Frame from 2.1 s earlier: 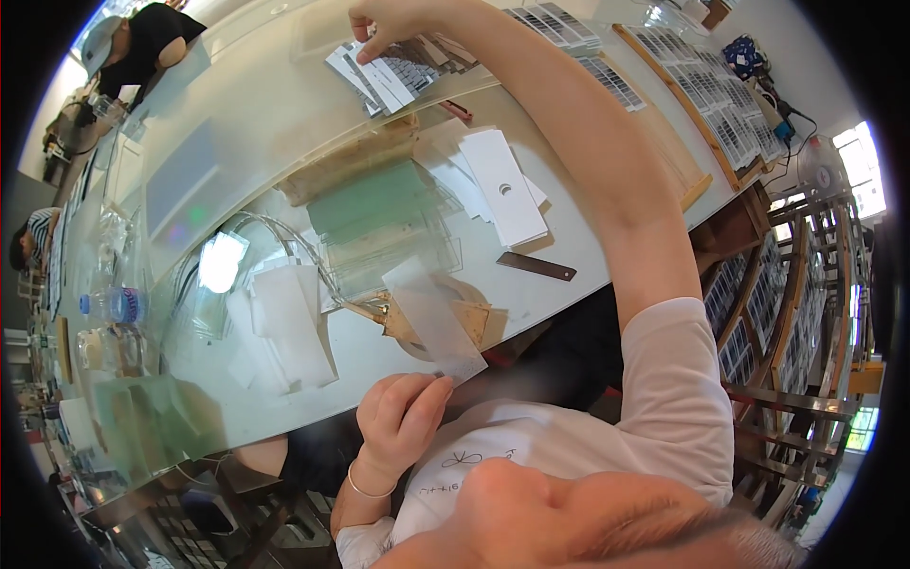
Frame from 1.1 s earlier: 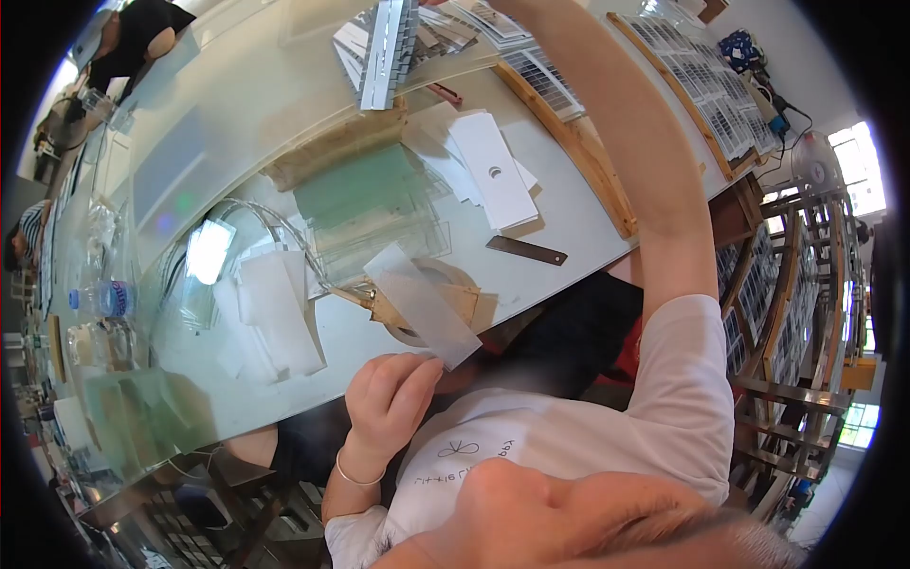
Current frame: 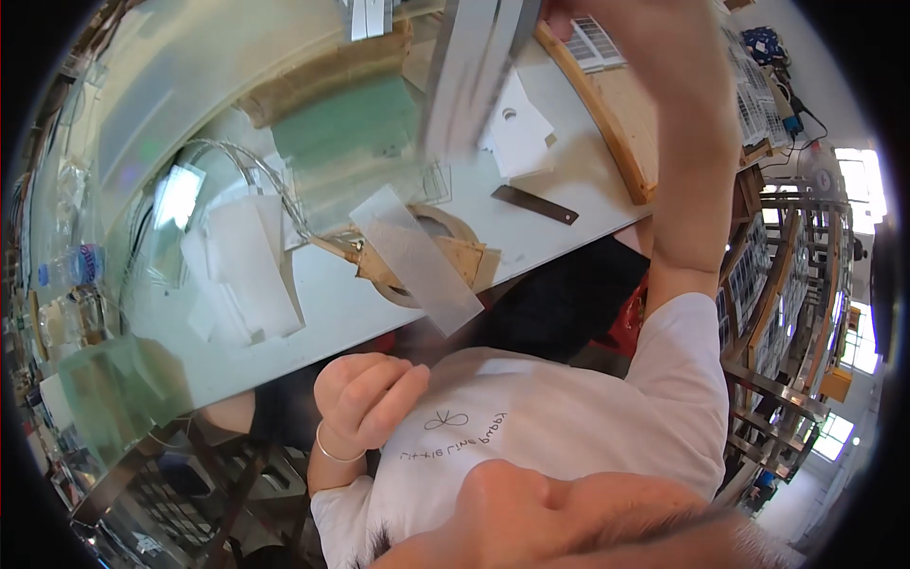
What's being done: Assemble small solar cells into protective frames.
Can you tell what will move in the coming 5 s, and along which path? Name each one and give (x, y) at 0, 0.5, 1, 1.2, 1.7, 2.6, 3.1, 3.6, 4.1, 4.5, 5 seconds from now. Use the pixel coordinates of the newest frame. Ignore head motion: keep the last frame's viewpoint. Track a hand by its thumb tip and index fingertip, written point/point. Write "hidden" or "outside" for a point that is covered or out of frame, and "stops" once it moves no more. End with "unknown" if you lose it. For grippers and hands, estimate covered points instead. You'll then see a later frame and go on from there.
solar cell strip: (472, 71) (411, 260) (408, 256) (404, 260) (406, 259) (404, 256) (401, 255) hidden hidden hidden (358, 254)
white backing sheet with hole: (515, 121) (515, 121) (515, 121) (515, 121) (515, 121) (498, 122) (504, 145) (415, 265) (410, 269) (407, 258) hidden
glass plate with translucent film: (415, 260) (417, 268) (412, 262) (408, 263) (409, 260) (407, 257) (404, 257) hidden hidden hidden (358, 255)
left hand: (415, 370)/(421, 364) (439, 342)/(455, 332) (433, 332)/(445, 321) (420, 333)/(437, 322) (421, 339)/(439, 327) (422, 336)/(440, 325) (432, 342)/(432, 331) (416, 340)/(429, 337) (422, 339)/(429, 332) (423, 340)/(439, 332) (288, 315)/(283, 290)
right hand: outside (383, 190)/(363, 203) (390, 201)/(376, 183) (390, 209)/(387, 190) (407, 164)/(398, 144) (497, 90)/(481, 68) (532, 71)/(525, 34) (405, 214)/(380, 204) (404, 221)/(382, 222) (416, 216)/(387, 223) (422, 222)/(415, 169)

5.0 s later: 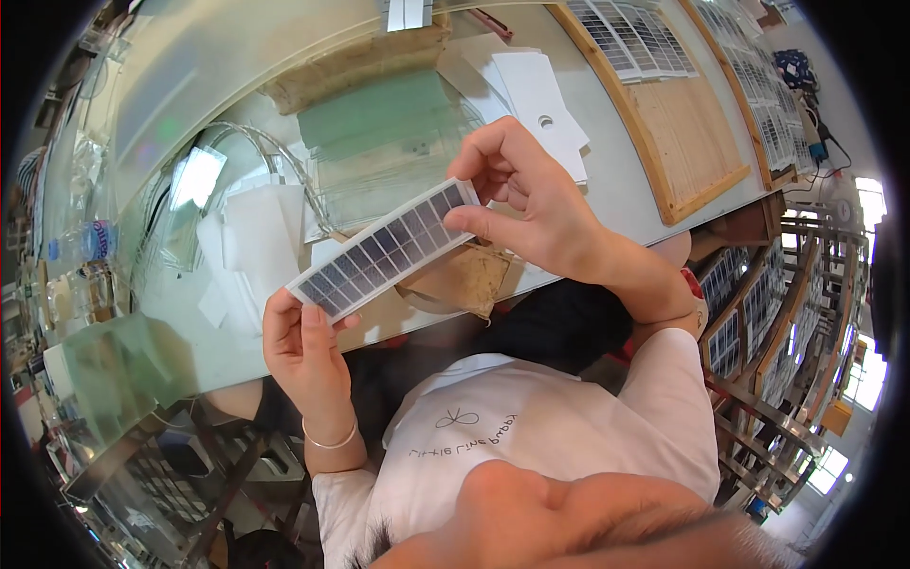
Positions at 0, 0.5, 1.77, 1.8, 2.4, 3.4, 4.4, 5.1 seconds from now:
solar cell strip: (385, 252) (372, 254) (425, 275) (425, 276) (441, 280) (470, 288) (622, 43) (603, 51)
glass plate with translucent film: (385, 252) (372, 254) (425, 275) (425, 276) (441, 280) (470, 288) (622, 43) (603, 51)
left hand: (306, 306)/(302, 280) (321, 300)/(316, 286) (366, 320)/(354, 305) (365, 322)/(353, 307) (386, 321)/(391, 315) (405, 323)/(413, 316) (305, 302)/(292, 275) (305, 265)/(279, 250)
right hand: (456, 225)/(455, 169) (457, 209)/(462, 163) (492, 254)/(472, 226) (491, 255)/(472, 229) (515, 260)/(497, 252) (535, 266)/(521, 258) (620, 46)/(625, 31) (412, 176)/(404, 141)

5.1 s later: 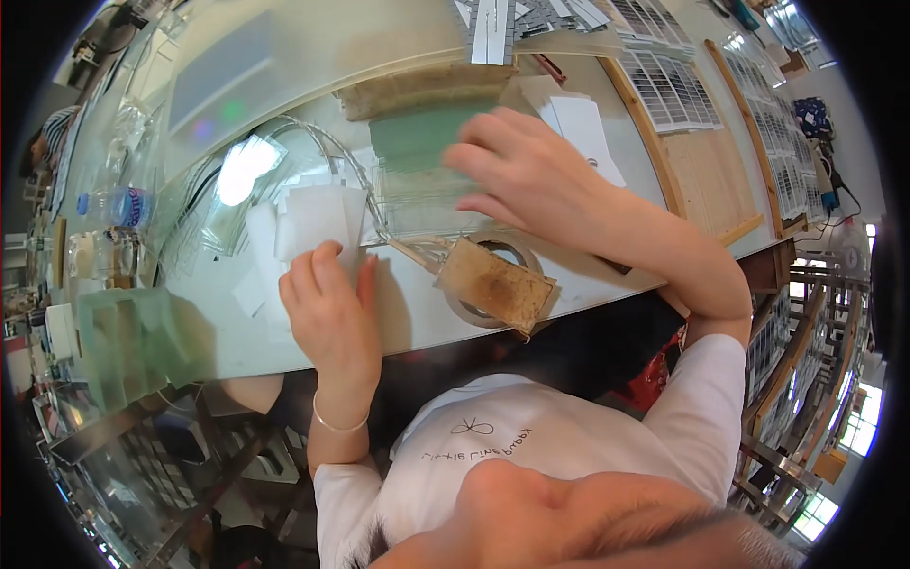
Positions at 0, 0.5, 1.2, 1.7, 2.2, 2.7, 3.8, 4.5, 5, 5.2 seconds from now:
clear glass plate: hidden (443, 199) (507, 312) (504, 304) stops
loose pile of translucent film sheets: (310, 228) (309, 230) (290, 227) (290, 227) (266, 269) (295, 258) (207, 297) (208, 391) (274, 427) (260, 387)
translucent film sheet: hidden hidden (336, 277) (425, 220) (316, 328) hidden hidden hidden hidden hidden
left hand: (354, 268)/(332, 249) (333, 277)/(323, 266) (333, 297)/(305, 258) (252, 298)/(228, 280) (282, 300)/(267, 264) (292, 284)/(253, 251) (173, 300)/(197, 242) (192, 392)/(159, 369) (145, 554)/(167, 522) (127, 536)/(157, 502)
right hand: (471, 199)/(471, 167) (453, 163)/(445, 160) (452, 287)/(427, 232) (409, 216)/(430, 194) (293, 297)/(289, 262) (334, 242)/(315, 226) (233, 315)/(202, 294) (302, 370)/(285, 344) (280, 451)/(274, 399) (274, 398)/(271, 346)

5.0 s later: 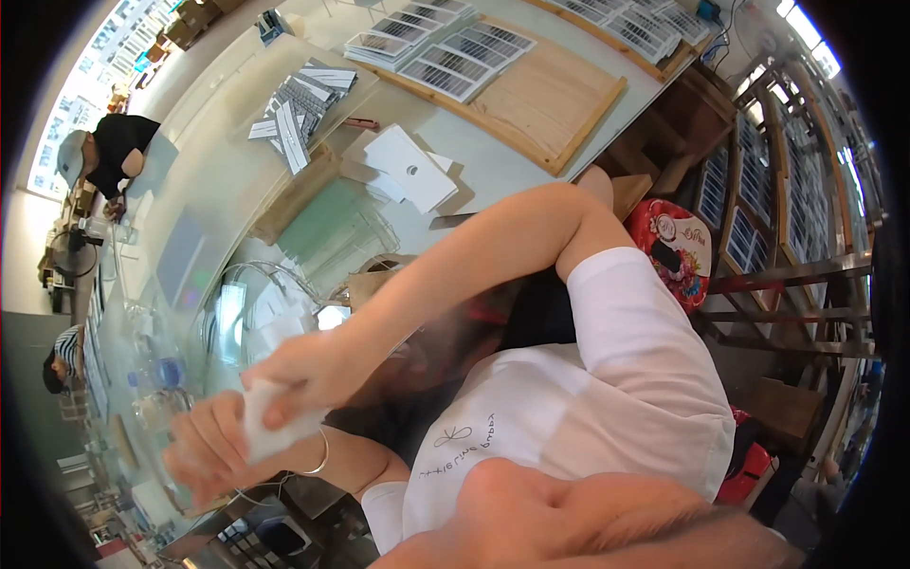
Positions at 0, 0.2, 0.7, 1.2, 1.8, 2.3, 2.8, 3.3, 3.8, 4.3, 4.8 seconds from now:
loose pile of translucent film sheets: (273, 420) (261, 399) (249, 317) (240, 354) (280, 318) (288, 323) (280, 314) (280, 311) (253, 346) (257, 360) (229, 347)
left hand: (190, 495)/(206, 474) (179, 480)/(198, 453) (205, 359)/(189, 325) (209, 389)/(209, 347) (266, 349)/(244, 340) (319, 343)/(288, 330) (279, 319)/(264, 309) (306, 334)/(271, 303) (245, 376)/(238, 359) (238, 386)/(242, 356) (217, 358)/(216, 321)
right hand: (272, 425)/(272, 406) (268, 401)/(265, 379) (189, 357)/(179, 335) (177, 340)/(183, 326) (228, 299)/(216, 282) (382, 223)/(376, 215) (405, 264)/(391, 234) (359, 170)/(341, 153) (310, 252)/(284, 251) (270, 354)/(231, 327) (216, 353)/(210, 340)

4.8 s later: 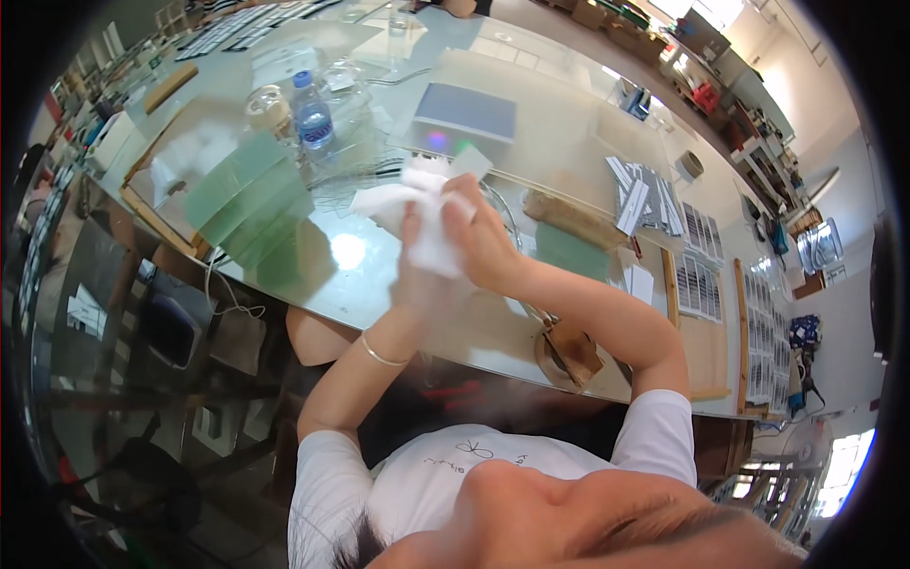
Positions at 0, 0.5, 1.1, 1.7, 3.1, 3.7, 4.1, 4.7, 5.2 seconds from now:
loose pile of translucent film sheets: (427, 211) (459, 227) (433, 247) (429, 244) (430, 248) (430, 245) (444, 242) stops
thick stack of white film sheets: (182, 168) (182, 168) (182, 168) (167, 169) (163, 166) (137, 143) (169, 79) (387, 149) (442, 257)
left hand: (419, 203)/(444, 184) (462, 264)/(452, 182) (230, 209)/(202, 186) (179, 148)/(179, 151) (181, 161)/(164, 182) (149, 152)/(141, 169) (153, 109)/(152, 111) (318, 168)/(309, 113) (382, 235)/(462, 203)
right hand: (445, 207)/(440, 189) (484, 241)/(479, 210) (468, 286)/(438, 246) (468, 283)/(436, 245) (467, 279)/(441, 247) (462, 283)/(438, 247) (468, 296)/(441, 242) (500, 274)/(505, 159) (456, 261)/(454, 253)

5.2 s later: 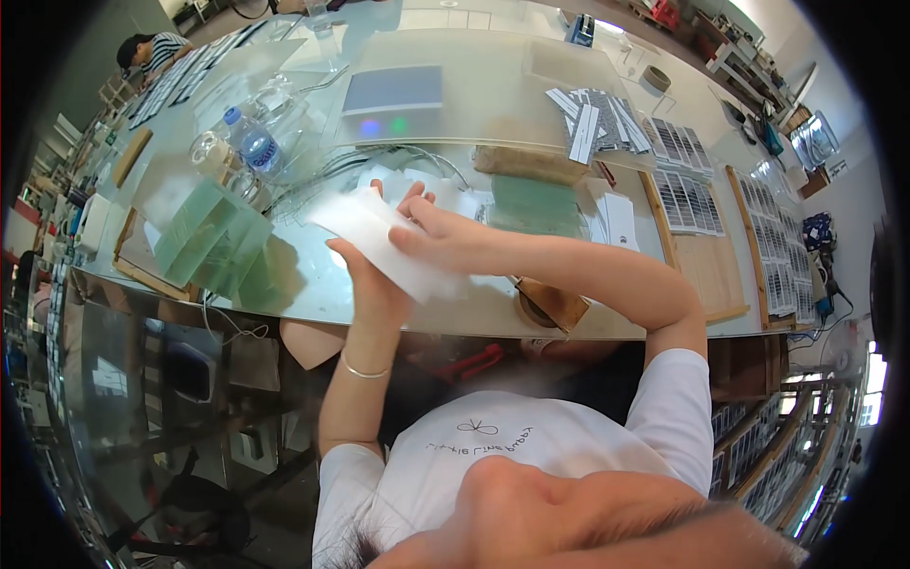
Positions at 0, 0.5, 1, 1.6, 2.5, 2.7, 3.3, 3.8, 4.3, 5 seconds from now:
thick stack of white film sheets: (381, 239) (392, 242) (368, 234) (339, 246) (357, 261) (321, 277) (335, 259) (320, 269) (314, 278) (380, 207)
left hand: (317, 236)/(394, 182) (345, 237)/(393, 203) (356, 228)/(386, 192) (321, 226)/(317, 197) (310, 240)/(339, 205) (271, 257)/(298, 227) (269, 240)/(317, 209) (254, 259)/(301, 218) (251, 270)/(287, 236) (307, 183)/(353, 150)
right hand: (390, 240)/(402, 231) (418, 260)/(410, 219) (423, 228)/(420, 214) (464, 226)/(474, 200) (377, 240)/(384, 239) (412, 216)/(404, 200) (397, 192)/(366, 203) (404, 208)/(398, 185) (375, 236)/(363, 236) (346, 157)/(340, 137)

